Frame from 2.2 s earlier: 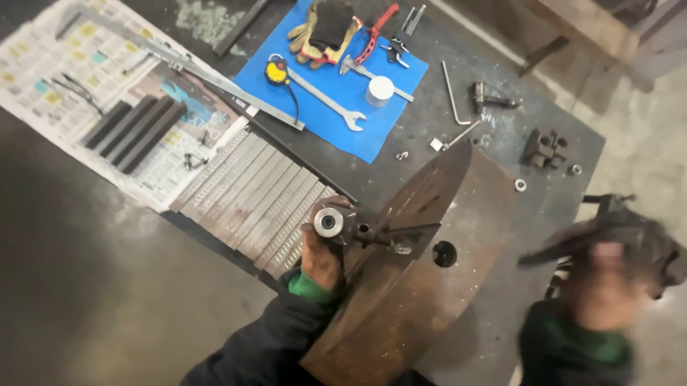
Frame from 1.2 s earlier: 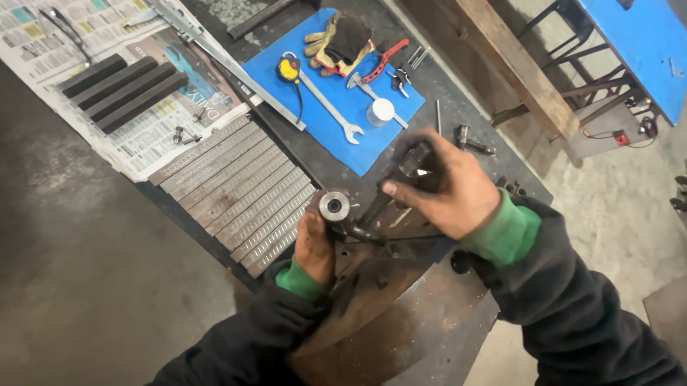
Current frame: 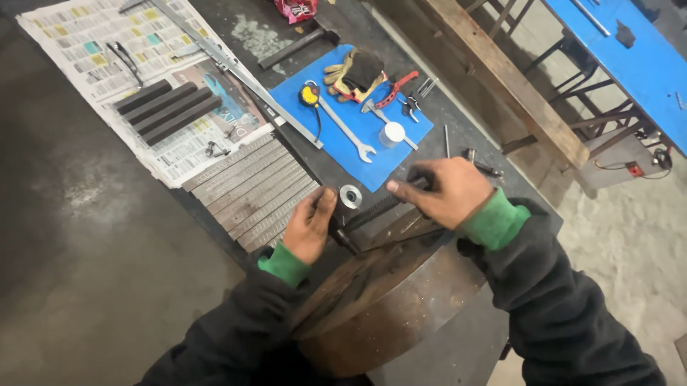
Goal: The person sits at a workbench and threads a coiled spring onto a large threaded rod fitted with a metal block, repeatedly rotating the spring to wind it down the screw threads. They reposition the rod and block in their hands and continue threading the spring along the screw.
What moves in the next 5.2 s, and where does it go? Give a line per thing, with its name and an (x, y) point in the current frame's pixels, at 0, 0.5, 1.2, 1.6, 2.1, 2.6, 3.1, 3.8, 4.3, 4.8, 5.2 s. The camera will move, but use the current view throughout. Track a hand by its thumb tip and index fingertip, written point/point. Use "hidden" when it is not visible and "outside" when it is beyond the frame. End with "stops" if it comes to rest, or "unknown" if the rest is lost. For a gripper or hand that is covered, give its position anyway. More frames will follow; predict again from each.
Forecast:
dark metal block with cylindrical end: (343, 209) (345, 208) (344, 206) (348, 199) (351, 197) (346, 183) (351, 180) (381, 166) (400, 176) (398, 178) (393, 181)
threaded screw rod: (376, 209) (372, 205) (370, 208) (370, 202) (336, 186) (298, 169) hidden hidden hidden hidden (328, 173)
steel pivot nut with stud: (421, 180) (409, 175) (412, 186) (417, 174) (413, 165) (424, 168) (392, 182) (424, 156) (442, 151) (437, 156) (432, 157)
left hand: (330, 194)/(332, 195) (333, 190)/(340, 194) (333, 187)/(326, 185) (337, 182)/(336, 187) (334, 171)/(354, 182) (328, 168)/(350, 173) (336, 182)/(356, 163) (355, 170)/(390, 165) (321, 165)/(325, 145) (312, 181)/(314, 177) (318, 177)/(322, 168)
right hand: (392, 190)/(408, 182) (395, 189)/(411, 153) (394, 202)/(401, 186) (393, 183)/(413, 159) (387, 182)/(406, 164) (400, 193)/(413, 157) (384, 195)/(390, 166) (411, 178)/(410, 147) (429, 170)/(428, 148) (421, 177)/(422, 152) (418, 180)/(422, 154)

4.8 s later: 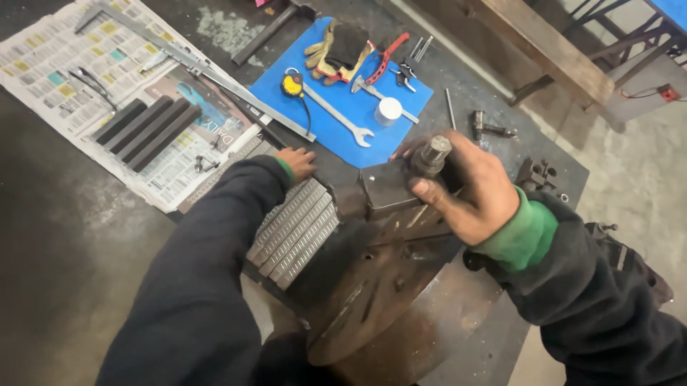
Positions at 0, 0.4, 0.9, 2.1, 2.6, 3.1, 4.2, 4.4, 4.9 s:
dark metal block with cylindrical end: (386, 189) (382, 192) (383, 199) (394, 242) (411, 245) (421, 239) (418, 238) stops
threaded screw rod: hidden (322, 166) (358, 213) (327, 213) (347, 219) (381, 218) (377, 220) (369, 213) (367, 207)
steel pivot nut with stud: (432, 155) (426, 158) (439, 166) (412, 197) (430, 193) (448, 186) (439, 183) (437, 187) (431, 170)
left hand: (308, 176)/(309, 171) (312, 172)/(315, 162) (348, 234)/(334, 206) (329, 223)/(327, 206) (368, 237)/(360, 209) (375, 234)/(379, 204) (378, 249)/(369, 237) (368, 235)/(358, 210) (374, 239)/(371, 196)
right hand: (414, 185)/(412, 153) (411, 188)/(413, 154) (418, 199)/(412, 162) (413, 234)/(411, 183) (430, 233)/(426, 185) (446, 221)/(433, 185) (439, 219)/(422, 182) (437, 221)/(421, 184) (432, 200)/(421, 169)

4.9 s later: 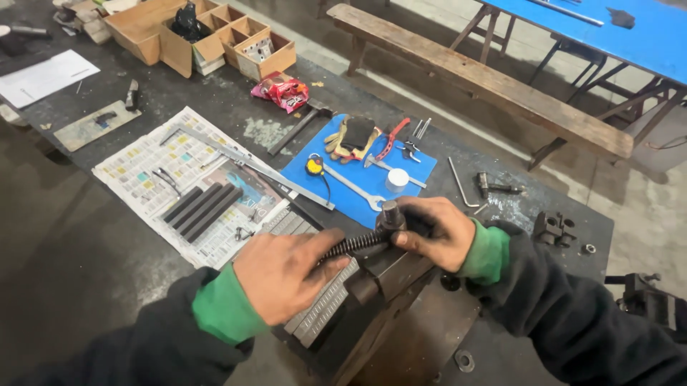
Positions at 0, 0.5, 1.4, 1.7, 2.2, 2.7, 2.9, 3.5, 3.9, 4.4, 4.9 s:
dark metal block with cylindrical end: (386, 270) (382, 270) (386, 255) (382, 250) (382, 253) (378, 256) (376, 257) (374, 254) (368, 252) (363, 236) (372, 237)
threaded screw rod: (339, 248) (338, 248) (345, 236) (332, 238) (338, 232) (330, 234) (329, 236) (332, 235) (305, 229) (323, 231) (329, 237)
steel pivot nut with stud: (392, 217) (381, 214) (391, 199) (387, 194) (388, 193) (383, 199) (382, 199) (382, 201) (377, 203) (373, 198) (385, 200)
left hand: (342, 269)/(338, 238) (338, 263)/(329, 246) (326, 253)/(338, 237) (320, 262)/(323, 233) (314, 267)/(328, 237) (316, 264)/(316, 229) (318, 250)/(314, 227) (310, 265)/(317, 231) (345, 273)/(327, 252) (364, 257)/(329, 240) (357, 264)/(342, 250)
right hand: (395, 240)/(387, 218) (384, 232)/(383, 216) (394, 206)/(383, 206) (392, 202)/(380, 202) (389, 202)/(379, 203) (385, 207)/(376, 207) (383, 206)/(374, 206) (381, 212)/(372, 208) (382, 213)/(370, 209) (383, 202)/(369, 195) (388, 204)/(381, 181)

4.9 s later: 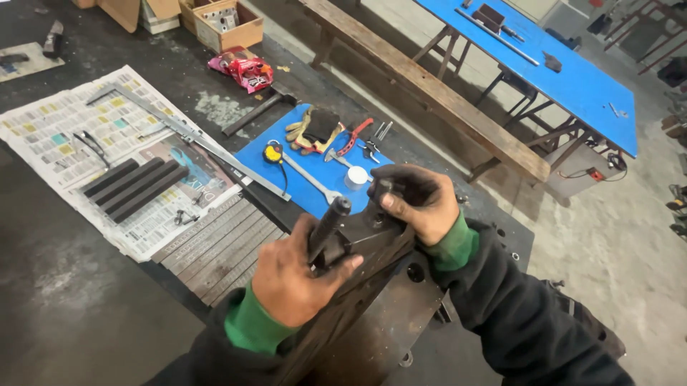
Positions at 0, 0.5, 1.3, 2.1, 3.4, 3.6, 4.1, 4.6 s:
dark metal block with cylindrical end: (367, 234) (372, 246) (391, 267) (386, 268) (356, 263) stops
threaded screw rod: (326, 228) (317, 232) (334, 285) (335, 279) (341, 255) (337, 258) (333, 257) (335, 251)
steel pivot nut with stud: (381, 197) (386, 209) (417, 232) (429, 253) (400, 247) (398, 247) (393, 244) (396, 239)
left hand: (351, 259)/(341, 244) (360, 268)/(332, 247) (389, 301)/(357, 263) (363, 306)/(346, 262) (320, 278)/(330, 242) (318, 274)/(322, 249) (316, 269)/(311, 250) (321, 269)/(318, 244)
right hand: (384, 202)/(377, 177) (382, 206)/(381, 185) (424, 237)/(399, 233) (440, 272)/(412, 253) (390, 268)/(387, 239) (387, 270)/(384, 238) (383, 268)/(381, 235) (374, 267)/(381, 233)

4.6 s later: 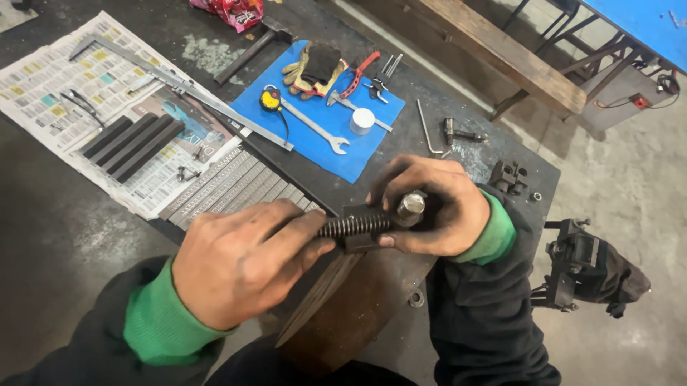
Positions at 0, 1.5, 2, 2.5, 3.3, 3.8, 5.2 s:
dark metal block with cylindrical end: (361, 235) (368, 231) (365, 230) (363, 229) (366, 219) (366, 220) (563, 283)
threaded screw rod: (337, 227) (330, 236) (330, 227) (339, 222) (340, 204) (336, 207) (602, 238)
steel pivot nut with stud: (409, 209) (409, 205) (410, 202) (406, 199) (402, 185) (401, 191) (633, 311)
large rusty metal wheel: (343, 306) (343, 306) (343, 306) (343, 306) (343, 306) (343, 306) (397, 229)
left hand: (322, 248)/(317, 221) (307, 262)/(319, 230) (320, 248)/(327, 220) (288, 245)/(316, 203) (345, 220)/(303, 206) (338, 225)/(306, 197) (390, 322)/(397, 234)
right hand: (384, 242)/(391, 203) (387, 236)/(386, 205) (383, 236)/(380, 201) (383, 233)/(381, 200) (387, 220)/(385, 184) (388, 224)/(386, 189) (593, 292)/(633, 287)

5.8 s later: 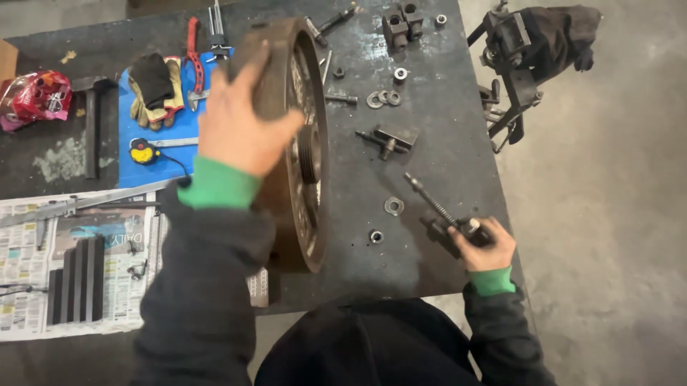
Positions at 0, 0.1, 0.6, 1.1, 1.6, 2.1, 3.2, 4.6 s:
dark metal block with cylindrical end: (449, 237) (448, 238) (442, 242) (439, 239) (443, 248) (437, 241) (322, 302) (280, 308)
threaded screw rod: (432, 200) (428, 207) (422, 210) (422, 213) (441, 225) (442, 225) (314, 286) (255, 316)
steel pivot nut with stud: (472, 228) (466, 230) (457, 235) (453, 240) (459, 260) (457, 259) (347, 289) (250, 299)
large rusty metal wheel: (281, 148) (283, 131) (287, 105) (284, 101) (287, 101) (295, 99) (295, 140) (295, 140)
left hand: (297, 117)/(257, 43) (295, 78)/(257, 18) (303, 58)/outside (303, 55)/outside (308, 67)/(251, 6) (310, 78)/(242, 19) (297, 297)/(292, 265) (250, 325)/(254, 310)
right hand: (454, 230)/(469, 225) (449, 232)/(462, 226) (442, 235)/(452, 228) (440, 239)/(452, 231) (442, 249)/(454, 237) (437, 250)/(454, 239) (335, 307)/(341, 280) (264, 314)/(284, 288)

